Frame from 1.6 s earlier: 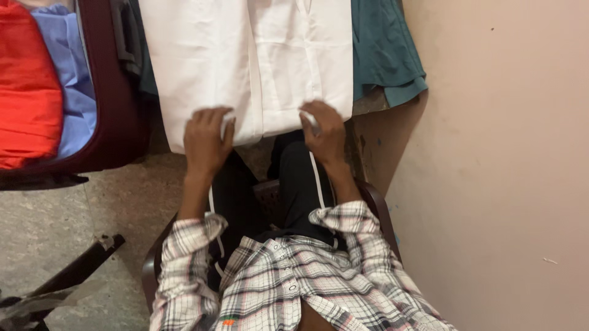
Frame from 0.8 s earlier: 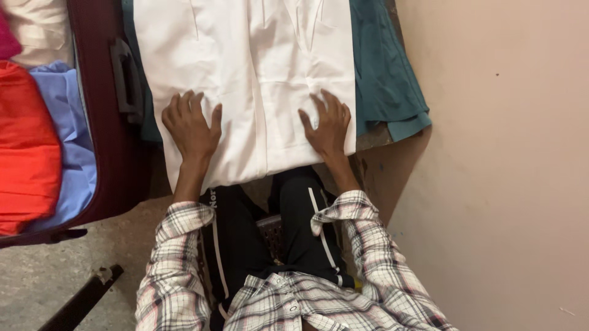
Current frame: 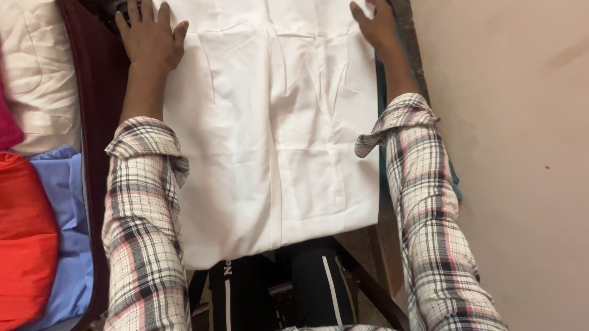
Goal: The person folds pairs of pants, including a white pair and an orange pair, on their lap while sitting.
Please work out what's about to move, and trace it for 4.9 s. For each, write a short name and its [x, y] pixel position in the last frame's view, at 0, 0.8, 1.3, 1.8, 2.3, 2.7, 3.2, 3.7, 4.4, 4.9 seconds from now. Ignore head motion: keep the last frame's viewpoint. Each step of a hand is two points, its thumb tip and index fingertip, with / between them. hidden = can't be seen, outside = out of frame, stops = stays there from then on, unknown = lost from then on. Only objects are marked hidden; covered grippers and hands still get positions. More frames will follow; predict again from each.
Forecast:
left hand: [184, 23]/[163, 3] [185, 11]/outside [219, 51]/[186, 29] [254, 175]/[229, 150] [259, 215]/[231, 185] [254, 238]/[228, 210] [249, 266]/[225, 242] [262, 316]/[249, 293] outside/[249, 314] [223, 313]/[216, 286]

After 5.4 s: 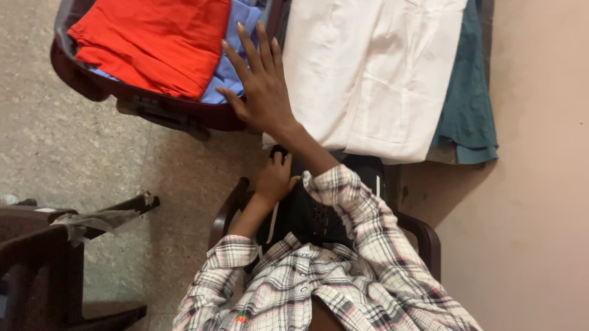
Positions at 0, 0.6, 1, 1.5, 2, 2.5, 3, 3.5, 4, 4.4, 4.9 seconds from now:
orange pants: [155, 40] [157, 42] [144, 31] [152, 27] [204, 36] [267, 48] [382, 83] [425, 61] [412, 55] [393, 65] [393, 67]
left hand: [299, 179]/[290, 152] [300, 181]/[291, 156] [301, 177]/[289, 155] [300, 177]/[287, 161] [299, 179]/[287, 153] [298, 180]/[288, 155] [324, 161]/[323, 154] [372, 49]/[381, 65] unknown
right hand: [218, 89]/[225, 47] [214, 74]/[187, 60] [201, 49]/[178, 25] [199, 55]/[176, 31] unknown

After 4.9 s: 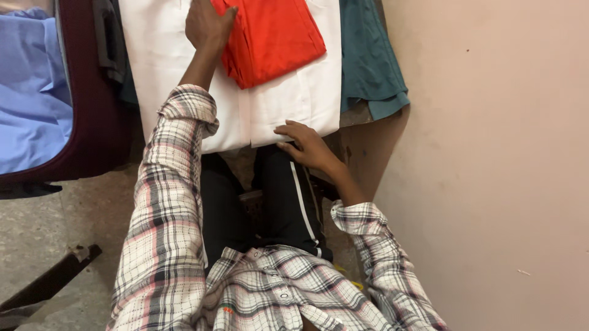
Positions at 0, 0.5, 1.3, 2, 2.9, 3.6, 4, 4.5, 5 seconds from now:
orange pants: [271, 37] [265, 40] [285, 61] [276, 95] [277, 88] [280, 93] [281, 102] [285, 145] [285, 124]
left hand: [235, 10]/outside [218, 8]/outside [266, 103]/[281, 89] [247, 162]/[263, 152] [246, 40]/[215, 22] [261, 43]/[270, 41] [283, 161]/[303, 152] [296, 280]/[298, 259] [249, 42]/[222, 20]
right hand: [280, 147]/[278, 132] [276, 141]/[275, 129] [340, 107]/[304, 103] [300, 158]/[292, 157] [282, 175]/[273, 174] [292, 171]/[276, 174] [314, 167]/[293, 162] [355, 193]/[330, 179] [352, 200]/[329, 186]

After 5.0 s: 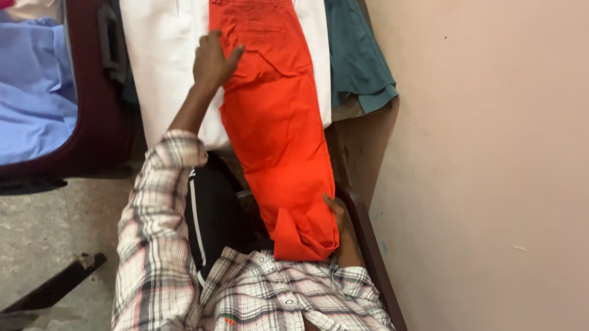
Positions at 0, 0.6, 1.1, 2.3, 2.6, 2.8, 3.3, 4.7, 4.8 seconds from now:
orange pants: [278, 124] [277, 129] [263, 90] [270, 78] [268, 86] [268, 88] [267, 91] [244, 83] [244, 82]
left hand: [243, 52]/[219, 33] [224, 15]/[215, 7] outside [271, 180]/[251, 168] [265, 181]/[267, 179] [263, 185]/[261, 182] [274, 196]/[261, 178] [133, 177]/[133, 164] [133, 180]/[134, 167]
right hand: [344, 194]/[322, 182] [330, 174]/[313, 166] [306, 116]/[297, 112] [305, 169]/[300, 170] [310, 169]/[305, 168] [308, 173]/[306, 172] [306, 182]/[312, 171] [344, 168]/[337, 164] [344, 168]/[336, 165]

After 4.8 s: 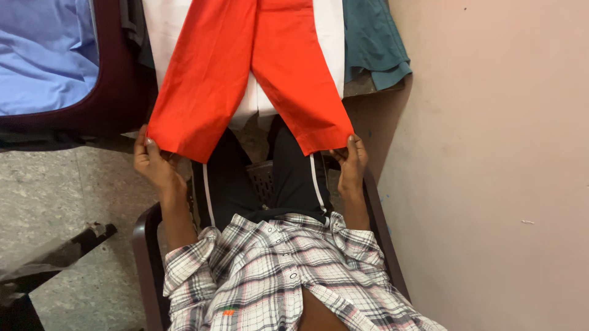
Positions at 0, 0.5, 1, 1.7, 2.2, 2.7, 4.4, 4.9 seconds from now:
orange pants: [256, 51] [257, 58] [261, 58] [261, 58] [261, 58] [261, 58] hidden [236, 47]
left hand: [148, 138]/[148, 125] [194, 147]/[157, 145] [208, 164]/[171, 158] [224, 170]/[203, 156] [223, 170]/[205, 158] [243, 139]/[231, 129] unknown
right hand: [352, 137]/[345, 135] [345, 141]/[339, 137] [326, 169]/[337, 160] [255, 238]/[273, 221] [253, 244]/[273, 219] [256, 221]/[268, 207] [285, 70]/[285, 70] [283, 79]/[283, 76]

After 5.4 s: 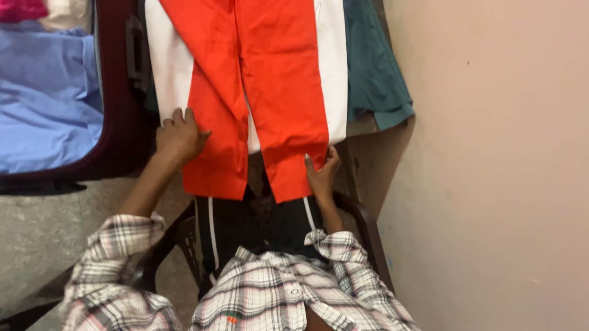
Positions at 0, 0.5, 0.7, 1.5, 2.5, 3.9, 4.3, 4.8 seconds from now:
orange pants: [247, 74] [253, 87] [249, 85] [245, 68] [246, 60] [241, 51] stops
left hand: [208, 135]/[187, 110] [200, 163]/[189, 161] [185, 168]/[182, 166] [170, 215]/[156, 208] [217, 161]/[216, 155] [265, 191]/[260, 191] [263, 204]/[258, 198] [255, 196]/[253, 196]
right hand: [307, 156]/[329, 146] [312, 165]/[314, 160] [319, 161]/[319, 159] [348, 190]/[344, 178] [293, 157]/[294, 152] [268, 180]/[269, 174] [261, 195]/[270, 194] [263, 200]/[267, 194]

